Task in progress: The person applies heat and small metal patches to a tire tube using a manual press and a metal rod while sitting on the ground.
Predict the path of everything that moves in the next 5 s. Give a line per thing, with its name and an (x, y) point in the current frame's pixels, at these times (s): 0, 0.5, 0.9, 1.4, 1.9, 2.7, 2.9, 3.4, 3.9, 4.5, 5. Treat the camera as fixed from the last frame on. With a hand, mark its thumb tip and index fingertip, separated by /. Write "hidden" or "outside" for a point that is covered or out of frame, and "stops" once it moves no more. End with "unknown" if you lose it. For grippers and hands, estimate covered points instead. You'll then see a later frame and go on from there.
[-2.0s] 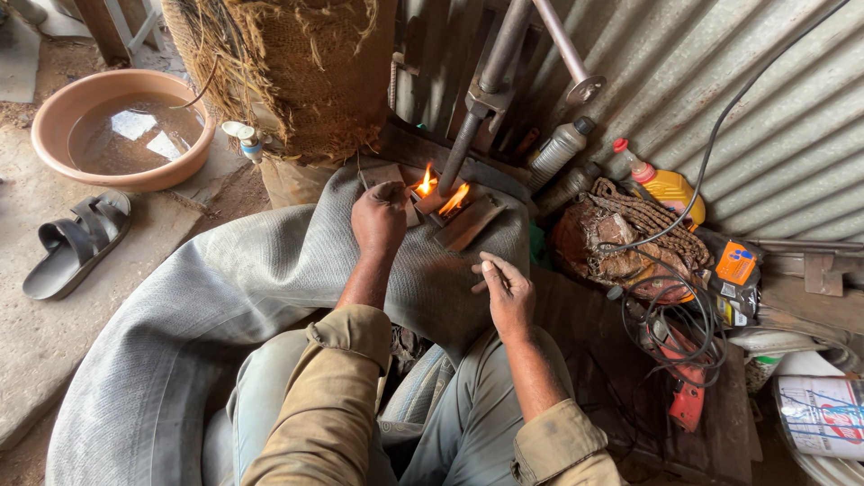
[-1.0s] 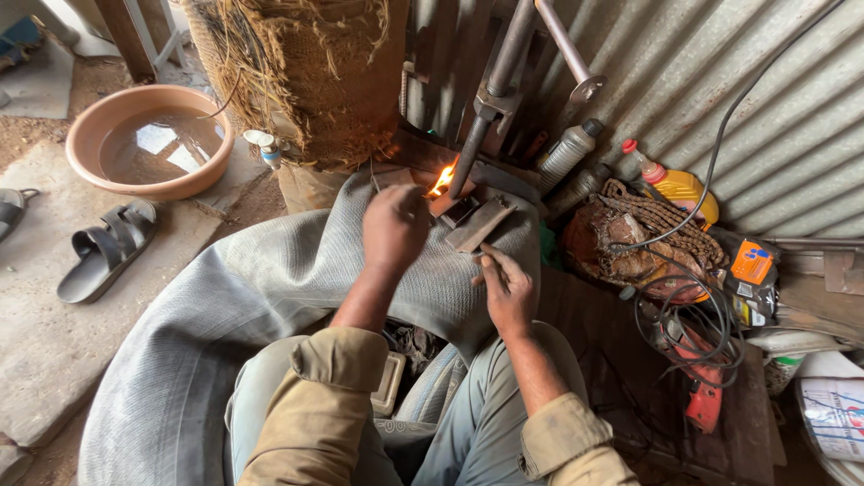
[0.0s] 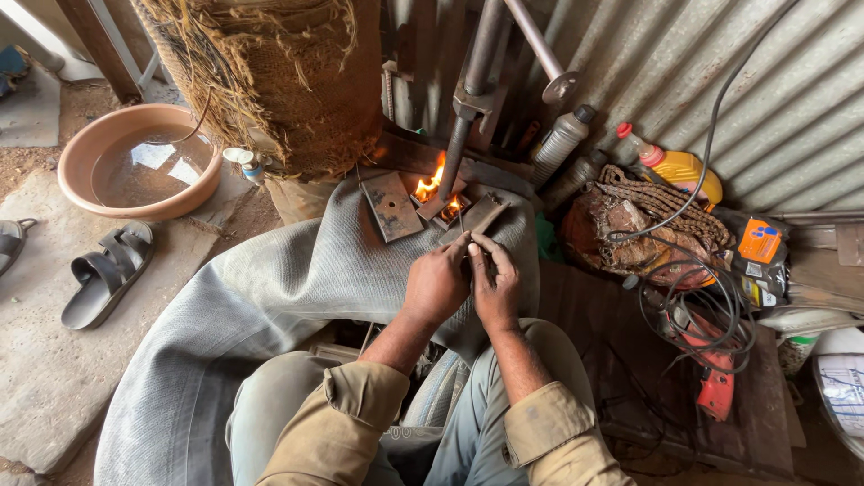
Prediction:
thin metal rod: (462, 227) (463, 228) (478, 234) (482, 208) (460, 207) (463, 216) (463, 221) (472, 218) stops
left hand: (467, 261)/(468, 232) (458, 272)/(464, 237) (461, 272)/(471, 240) (450, 293)/(434, 252) (450, 310)/(440, 261) (446, 294)/(418, 253) (446, 296)/(423, 255) (444, 301)/(425, 251) (446, 302)/(426, 254) (445, 301)/(426, 254) (448, 298)/(427, 262)
right hand: (473, 248)/(474, 236) (467, 262)/(471, 246) (475, 252)/(478, 239) (495, 215)/(499, 210) (468, 203)/(469, 199) (473, 218)/(474, 213) (476, 221)/(477, 217) (487, 219)/(489, 213) (493, 215)/(496, 209) (496, 216)/(497, 212) (501, 218)/(504, 218)

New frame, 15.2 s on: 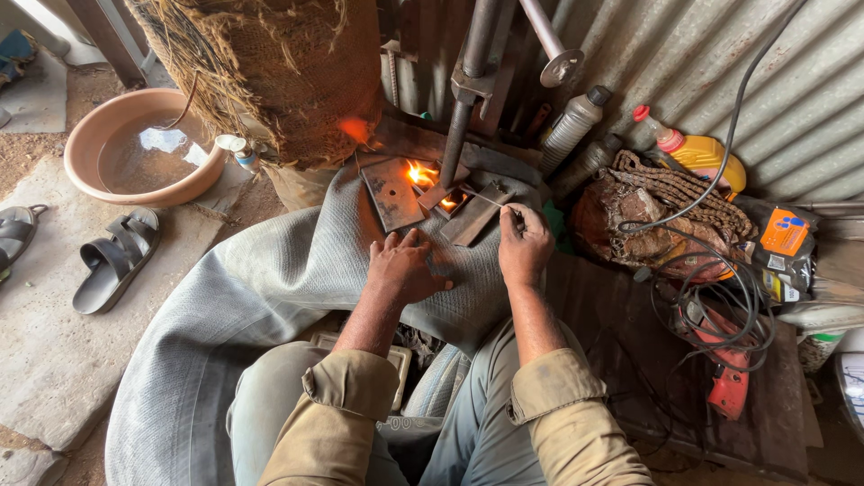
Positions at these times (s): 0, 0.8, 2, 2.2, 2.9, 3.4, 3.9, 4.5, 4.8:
left hand: (451, 291)/(429, 246) (453, 286)/(431, 248) (462, 324)/(434, 247) stops

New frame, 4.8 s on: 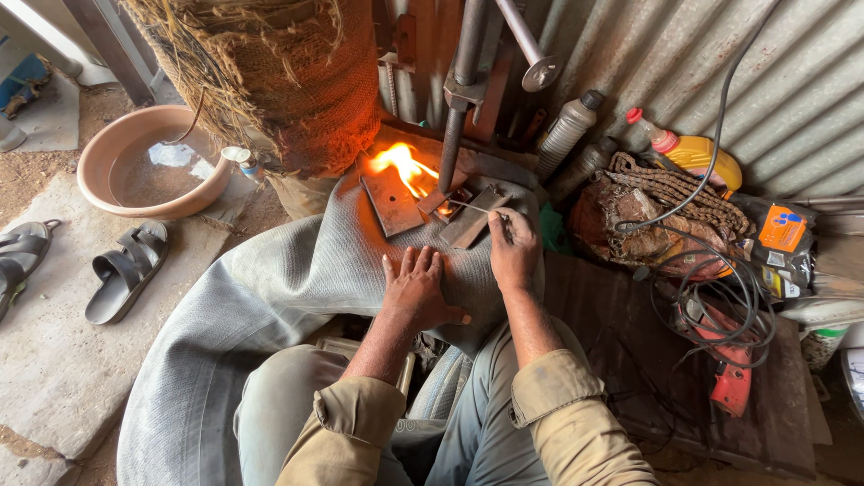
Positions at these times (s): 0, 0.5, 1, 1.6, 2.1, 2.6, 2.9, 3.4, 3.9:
right hand: (493, 215)/(495, 213) (503, 212)/(502, 211) stops

